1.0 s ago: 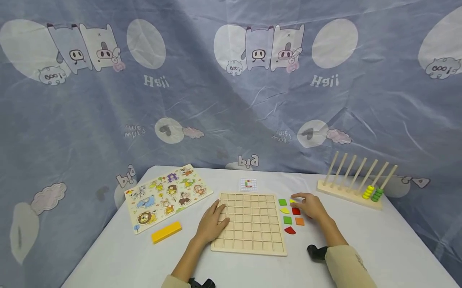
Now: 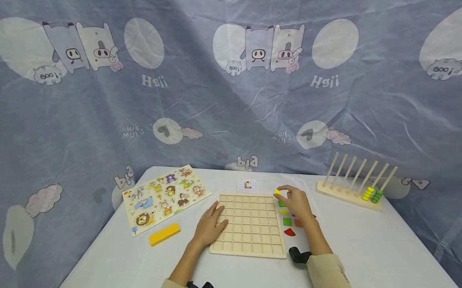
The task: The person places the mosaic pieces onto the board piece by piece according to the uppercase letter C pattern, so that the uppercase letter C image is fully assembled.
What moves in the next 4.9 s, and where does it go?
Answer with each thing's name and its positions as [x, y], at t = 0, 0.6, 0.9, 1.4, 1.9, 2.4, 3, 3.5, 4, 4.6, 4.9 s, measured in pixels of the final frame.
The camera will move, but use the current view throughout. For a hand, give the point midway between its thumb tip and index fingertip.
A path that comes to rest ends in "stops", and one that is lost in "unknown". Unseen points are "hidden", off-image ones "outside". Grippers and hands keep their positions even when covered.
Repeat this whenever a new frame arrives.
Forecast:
yellow quarter-circle tile: [277, 192] [255, 196] [253, 202] [254, 204] stops
red square tile: [296, 213] [296, 213] [296, 213] [296, 213] [296, 213] [296, 213] [296, 213] [295, 212] [296, 211] [275, 196] [259, 191]
right hand: [281, 193] [259, 197] [256, 203] [256, 204] [257, 205] [267, 200] [301, 207] [303, 213] [304, 212] [282, 198] [266, 193]

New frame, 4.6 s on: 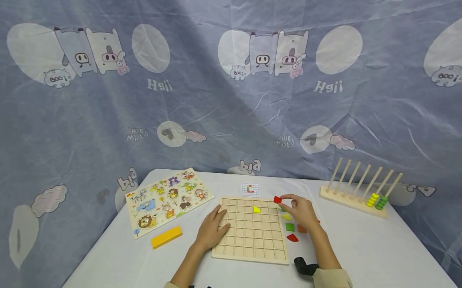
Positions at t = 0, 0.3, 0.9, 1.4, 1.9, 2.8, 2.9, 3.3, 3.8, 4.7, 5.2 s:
red square tile: [278, 200] [262, 195] [248, 203] [248, 209] stops
yellow quarter-circle tile: [287, 217] [287, 217] [287, 217] [287, 217] [287, 217] [287, 217] [287, 217] [287, 217] [292, 215] [297, 215] [293, 216]
right hand: [285, 202] [269, 197] [255, 205] [255, 209] [255, 209] [276, 206] [281, 208] [291, 215] [297, 215] [304, 217] [302, 219]

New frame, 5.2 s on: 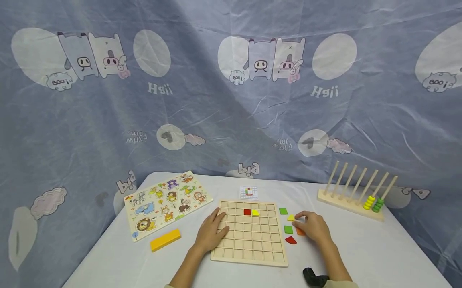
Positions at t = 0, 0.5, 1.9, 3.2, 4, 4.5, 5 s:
yellow quarter-circle tile: [291, 218] [291, 218] [250, 199] [240, 211] stops
right hand: [300, 221] [297, 219] [255, 200] [246, 211] [272, 199] [287, 206] [290, 212]

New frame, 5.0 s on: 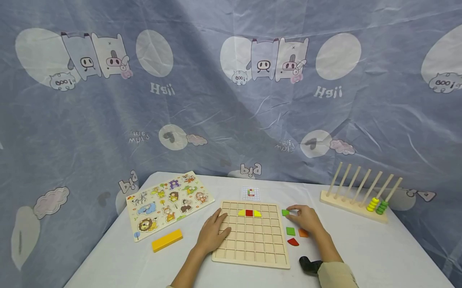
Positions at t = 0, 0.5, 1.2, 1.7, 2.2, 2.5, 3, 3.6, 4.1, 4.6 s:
green square tile: [285, 212] [288, 211] [260, 208] [242, 215] [241, 218] stops
right hand: [292, 213] [294, 212] [267, 210] [248, 216] [247, 219] [247, 219] [254, 213] [281, 217] [297, 226] [298, 230]

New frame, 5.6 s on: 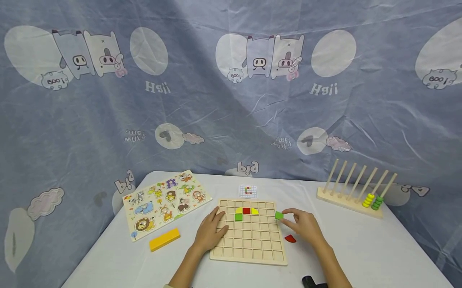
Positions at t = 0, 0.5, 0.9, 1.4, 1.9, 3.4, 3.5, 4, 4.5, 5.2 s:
green square tile: [279, 215] [254, 218] [244, 221] [239, 224] stops
red quarter-circle tile: [290, 238] [290, 238] [290, 238] [290, 238] [290, 238] [290, 238] [289, 239] [292, 235] [289, 231] [255, 225]
right hand: [286, 218] [262, 220] [251, 223] [246, 224] [245, 225] [294, 238] [295, 239] [298, 237] [295, 234] [260, 228]

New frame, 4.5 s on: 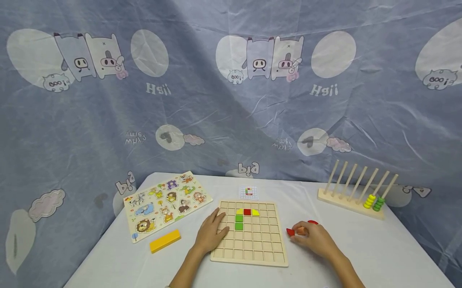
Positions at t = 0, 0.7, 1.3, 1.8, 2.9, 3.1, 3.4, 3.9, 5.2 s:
red quarter-circle tile: [290, 232] [255, 227] [239, 233] stops
right hand: [296, 235] [261, 230] [244, 234] [244, 235] [244, 235] [244, 235] [246, 234] [273, 228] [307, 231]

